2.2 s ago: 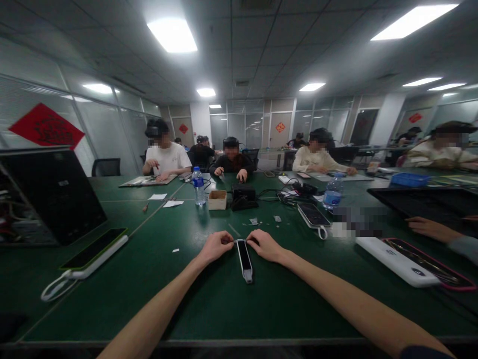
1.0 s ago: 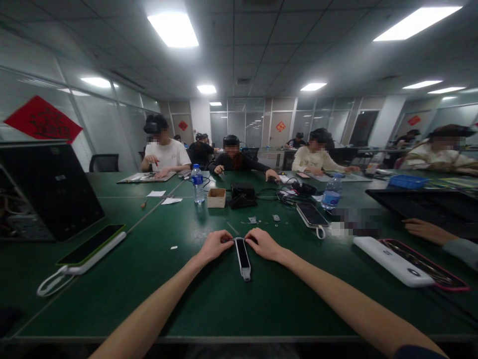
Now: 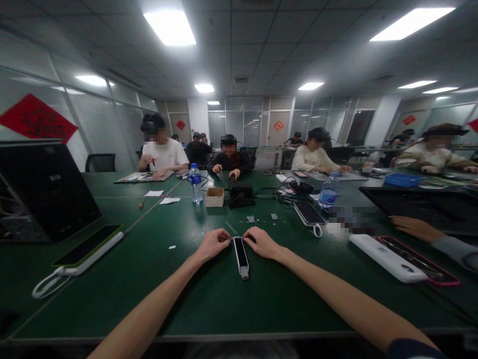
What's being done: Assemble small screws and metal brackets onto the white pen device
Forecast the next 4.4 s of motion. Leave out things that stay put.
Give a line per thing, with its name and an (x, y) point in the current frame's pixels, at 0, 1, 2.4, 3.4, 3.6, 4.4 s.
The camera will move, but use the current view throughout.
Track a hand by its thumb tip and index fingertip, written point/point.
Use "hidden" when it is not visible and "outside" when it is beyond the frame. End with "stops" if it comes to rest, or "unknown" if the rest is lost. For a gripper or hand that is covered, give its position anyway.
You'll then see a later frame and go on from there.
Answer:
small metal hinge bracket: (251, 218) (251, 218) (251, 218) (251, 218) (251, 218) (228, 230)
left hand: (229, 241)/(231, 239) (231, 242)/(232, 240) (232, 241)/(232, 240) (232, 241)/(234, 240) (232, 241)/(234, 241) (228, 228)/(228, 225)
right hand: (245, 240)/(243, 240) (244, 239)/(243, 241) (245, 239)/(243, 239) (254, 224)/(249, 219) (259, 221)/(257, 217) (229, 229)/(226, 226)

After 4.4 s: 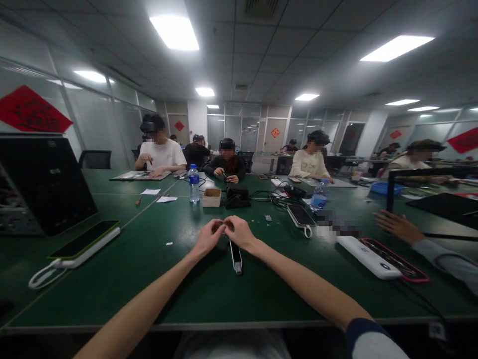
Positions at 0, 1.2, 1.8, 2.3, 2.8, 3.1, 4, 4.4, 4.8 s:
small metal hinge bracket: (225, 228) (220, 242) (223, 241) (222, 243) (220, 239) (221, 239) (217, 233) stops
small metal hinge bracket: (268, 217) (268, 217) (268, 217) (268, 217) hidden hidden (236, 227) stops
left hand: (225, 226)/(225, 224) (222, 236)/(222, 236) (223, 234)/(225, 235) (221, 234)/(224, 238) (222, 239)/(224, 240) (223, 240)/(224, 241) (220, 234)/(220, 236) stops
right hand: (226, 228)/(223, 225) (243, 237)/(241, 239) (242, 237)/(240, 239) (245, 227)/(245, 227) (257, 218)/(261, 217) (259, 218)/(259, 212) (237, 234)/(233, 232) (237, 232)/(232, 229) (237, 233)/(233, 228)

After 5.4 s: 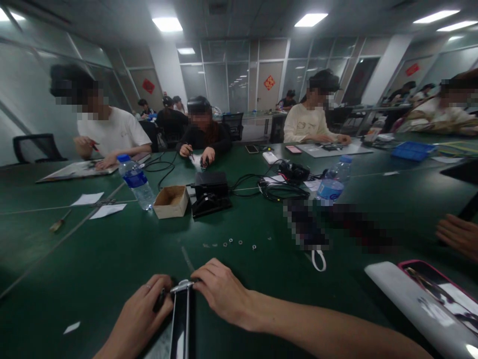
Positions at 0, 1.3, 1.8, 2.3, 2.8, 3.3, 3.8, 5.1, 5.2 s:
small metal hinge bracket: (161, 299) (168, 296) (172, 295) stops
small metal hinge bracket: (193, 283) (202, 289) (206, 289) stops
right hand: (192, 287)/(188, 283) (201, 286)/(200, 284) (251, 245)/(250, 235) (248, 245)/(248, 243) (245, 247)/(243, 239) (219, 266)/(219, 264) (207, 280)/(205, 281) (203, 287)/(198, 284) (203, 286)/(198, 282)

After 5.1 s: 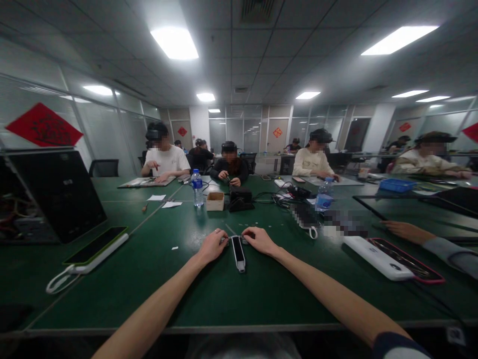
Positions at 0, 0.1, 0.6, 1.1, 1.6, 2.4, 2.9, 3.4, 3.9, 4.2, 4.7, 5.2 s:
right hand: (245, 236)/(241, 236) (245, 236)/(241, 235) (245, 236)/(241, 235) (244, 237)/(242, 234) (269, 226)/(268, 222) (245, 224)/(244, 226) (231, 231)/(229, 234) (239, 231)/(237, 231) (245, 237)/(242, 237) (245, 237)/(242, 237) (245, 238)/(241, 238) (266, 222)/(264, 220)

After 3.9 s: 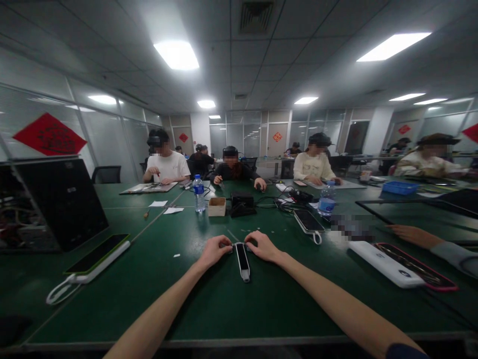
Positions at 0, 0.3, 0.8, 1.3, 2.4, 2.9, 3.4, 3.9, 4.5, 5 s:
right hand: (248, 243)/(245, 243) (248, 243)/(245, 243) (248, 244)/(244, 244) (269, 228)/(266, 225) (257, 237)/(256, 237) (248, 244)/(245, 246) (246, 243)/(244, 244) (247, 242)/(246, 245) (248, 244)/(247, 243) (249, 241)/(247, 242)

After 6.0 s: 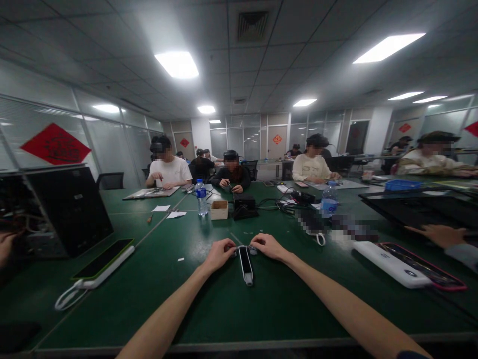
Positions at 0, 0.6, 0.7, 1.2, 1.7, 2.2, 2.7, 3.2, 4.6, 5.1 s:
right hand: (252, 244)/(251, 247) (252, 245)/(251, 244) (257, 237)/(256, 235) (258, 231)/(258, 232) (235, 242)/(232, 242) (251, 244)/(249, 244) (253, 248)/(249, 247) stops

